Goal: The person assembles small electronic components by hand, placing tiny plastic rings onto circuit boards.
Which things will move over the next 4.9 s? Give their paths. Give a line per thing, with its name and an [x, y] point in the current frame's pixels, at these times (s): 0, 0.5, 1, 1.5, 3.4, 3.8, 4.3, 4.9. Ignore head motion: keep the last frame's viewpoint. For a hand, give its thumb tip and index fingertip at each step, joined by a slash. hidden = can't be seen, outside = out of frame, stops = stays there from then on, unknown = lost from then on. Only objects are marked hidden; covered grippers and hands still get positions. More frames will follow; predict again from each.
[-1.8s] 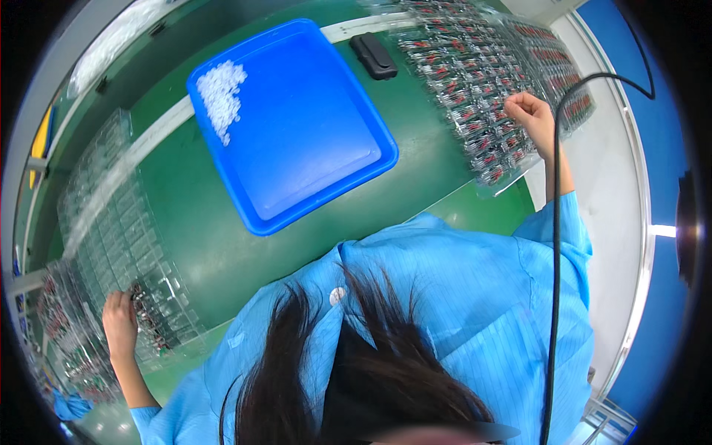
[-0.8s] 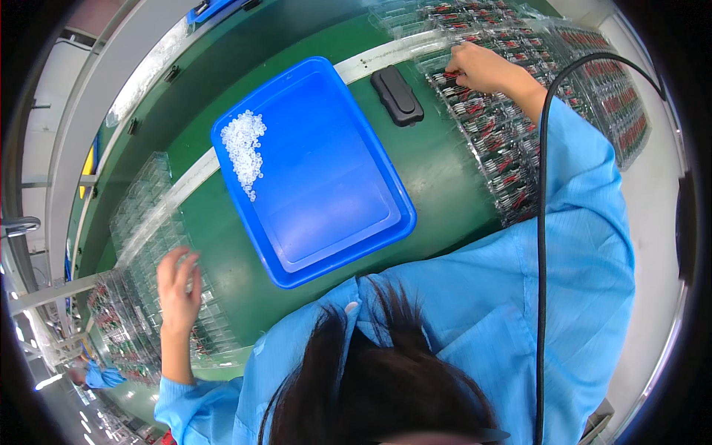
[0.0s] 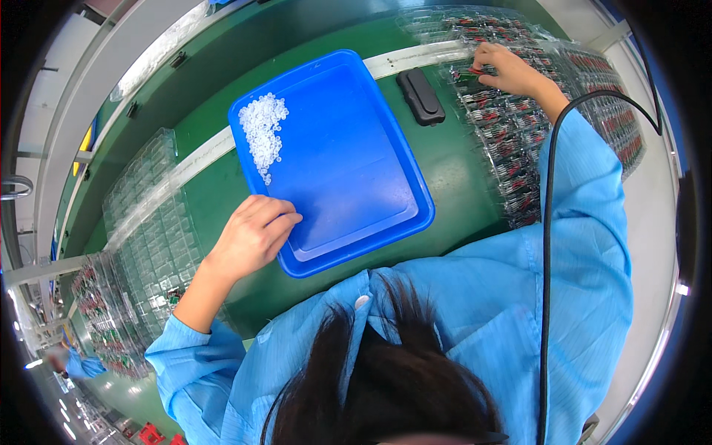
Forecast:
bunch of green circuit boards with wires: [476, 70] [334, 106] [309, 102] [281, 122] [298, 94] stops
small green circuit board: hidden hidden hidden hidden [342, 108] [351, 109] [312, 106] hidden
left hand: [286, 231]/[296, 219] [338, 120]/[331, 102] [304, 111]/[294, 111] [289, 115]/[300, 121] [278, 91]/[278, 94] [278, 95]/[277, 98] [296, 114]/[304, 121] [295, 112]/[294, 114]
right hand: [482, 80]/[476, 68] [349, 108]/[343, 93] [315, 106]/[321, 96] [327, 74]/[321, 76] [335, 114]/[327, 103] [342, 112]/[337, 104] [313, 104]/[311, 99] [301, 104]/[301, 111]

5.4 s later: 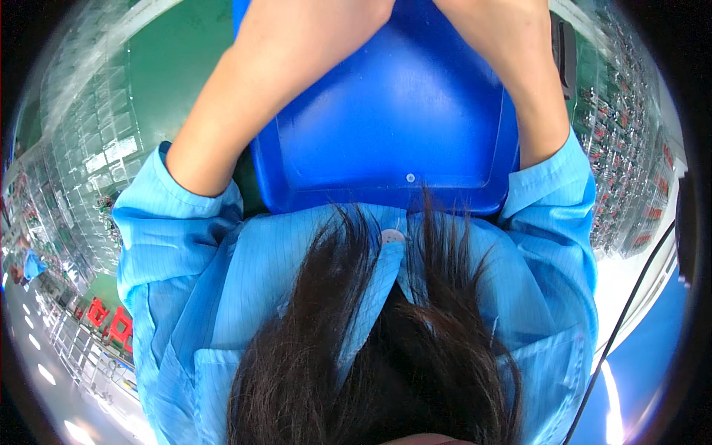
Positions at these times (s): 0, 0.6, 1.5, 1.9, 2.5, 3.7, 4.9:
small green circuit board: hidden outside outside outside hidden [442, 31] [442, 31]
tiny white plastic ring: hidden outside outside outside hidden [410, 32] [410, 32]
left hand: outside outside outside outside [432, 124]/[439, 110] outside outside

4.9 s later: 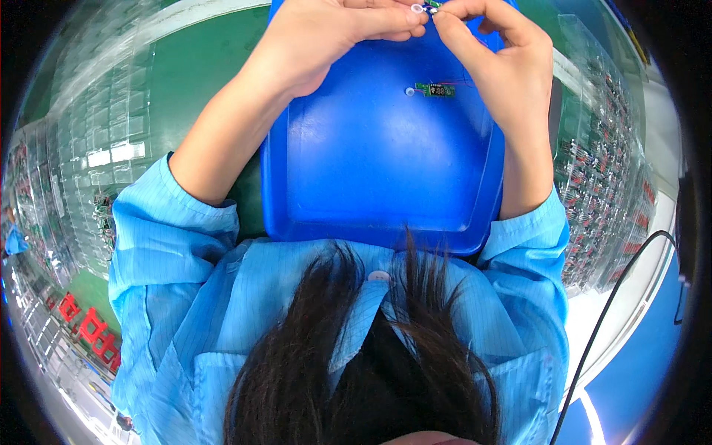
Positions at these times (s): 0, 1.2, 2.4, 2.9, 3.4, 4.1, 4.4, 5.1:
small green circuit board: [434, 7] [442, 13] [459, 33] [455, 48] [450, 95] stops
small green circuit board: hidden hidden hidden hidden [450, 20] [448, 19] [450, 14] [435, 7]
tiny white plastic ring: [417, 9] [428, 17] [426, 13] [432, 17] [426, 81] stops
left hand: [402, 19]/[412, 6] [409, 22]/[420, 13] [422, 22]/[428, 15] [413, 25]/[420, 2] [334, 60]/[340, 52] [396, 10]/[399, 13] [400, 14]/[400, 13] [413, 14]/[415, 22]
right hand: [440, 23]/[447, 24] [439, 28]/[449, 31] [439, 22]/[449, 12] [441, 27]/[440, 14] [444, 64]/[443, 52] [448, 31]/[458, 21] [472, 10]/[460, 5] [431, 21]/[432, 12]

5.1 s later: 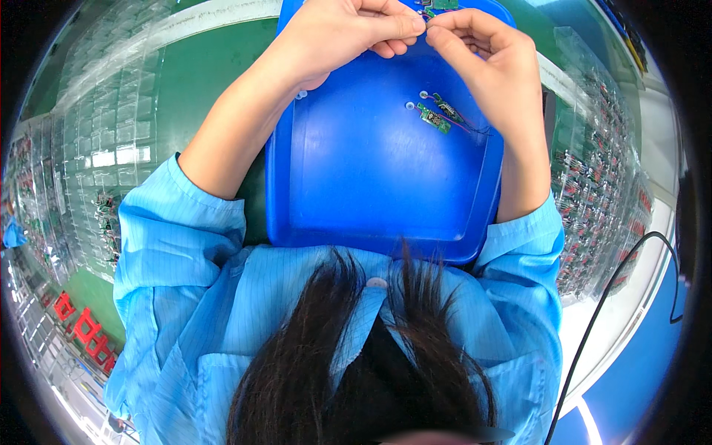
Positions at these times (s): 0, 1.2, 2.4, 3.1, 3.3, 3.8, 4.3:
small green circuit board: [432, 22] [472, 44] [430, 14] [442, 83] stops
small green circuit board: hidden hidden hidden [435, 25] [446, 25] [450, 22] [441, 22]
tiny white plastic ring: [419, 16] [436, 22] hidden [418, 78] stops
left hand: [411, 28]/[413, 36] [423, 31]/[429, 25] [424, 27]/[435, 30] [351, 44]/[341, 44] [385, 29]/[373, 31] [408, 20]/[416, 25] [403, 21]/[411, 30]
right hand: [428, 36]/[429, 27] [446, 28]/[451, 23] [434, 28]/[431, 24] [445, 24]/[449, 17] [438, 22]/[440, 8] [446, 25]/[452, 21] [436, 23]/[440, 12]

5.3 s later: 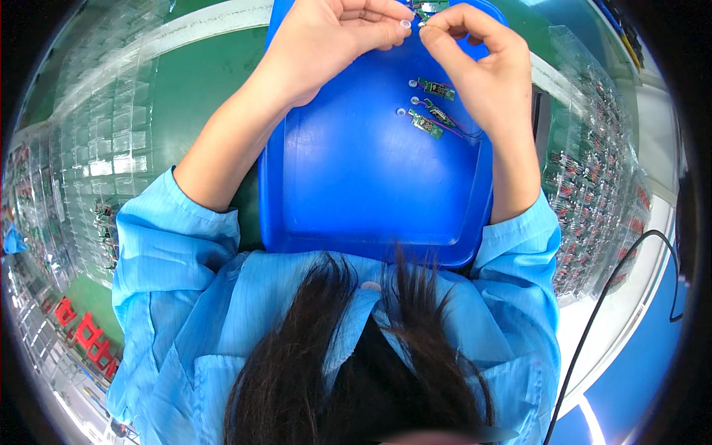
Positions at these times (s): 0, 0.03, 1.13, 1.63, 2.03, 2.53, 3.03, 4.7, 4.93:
small green circuit board: [426, 21] [428, 21] [421, 30] [437, 76] stops
small green circuit board: hidden hidden hidden [442, 22] [449, 21] [445, 25] [418, 31] [430, 30] [428, 37]
tiny white plastic ring: [406, 23] [408, 26] [419, 31] [420, 69] stops
tiny white plastic ring: hidden hidden hidden hidden hidden [408, 23] hidden [418, 33] [421, 36]
left hand: [397, 27]/[405, 24] [394, 25]/[401, 23] [409, 37]/[415, 29] [356, 57]/[350, 46] [375, 33]/[371, 33] [396, 25]/[401, 37] [399, 37]/[399, 44] [406, 38]/[412, 28] [409, 40]/[414, 33]
right hand: [430, 33]/[435, 37] [430, 34]/[435, 36] [428, 36]/[436, 25] [440, 72]/[439, 60] [435, 23]/[436, 12] [434, 29]/[429, 14] [421, 37]/[420, 21] [427, 36]/[435, 40] [427, 43]/[433, 39]

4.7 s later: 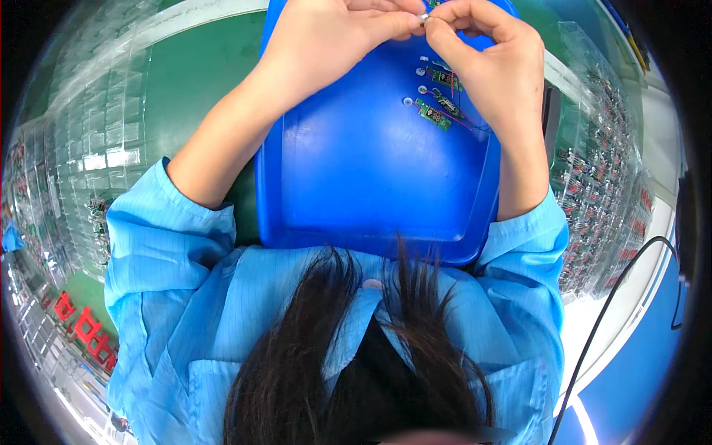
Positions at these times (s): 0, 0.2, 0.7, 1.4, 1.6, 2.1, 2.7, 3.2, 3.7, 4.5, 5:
small green circuit board: [434, 17] [432, 24] [433, 19] [427, 20] [410, 41] [449, 63] [442, 62] [442, 62] [442, 62] [442, 62] hidden
small green circuit board: hidden hidden hidden hidden hidden [447, 12] [449, 9] [457, 18] [423, 16] [432, 14] [456, 45]
tiny white plastic ring: [423, 18] [425, 22] [424, 17] [418, 18] [423, 37] [431, 63] stops
tiny white plastic ring: hidden hidden hidden hidden hidden hidden hidden [409, 1] [412, 12] [418, 11] [426, 16]
left hand: [409, 26]/[415, 16] [411, 27]/[416, 20] [410, 27]/[417, 21] [423, 25]/[415, 13] [390, 49]/[385, 40] [343, 20]/[341, 14] [405, 16]/[415, 17] [395, 9]/[402, 22] [406, 24]/[410, 28] [407, 16]/[420, 8] [422, 16]/[426, 13]
right hand: [431, 23]/[439, 28] [431, 31]/[436, 27] [435, 28]/[440, 21] [430, 27]/[439, 14] [421, 40]/[426, 21] [442, 52]/[436, 46] [440, 11]/[442, 6] [435, 14]/[438, 4] [423, 29]/[418, 14] [431, 22]/[438, 27] [436, 27]/[441, 20]

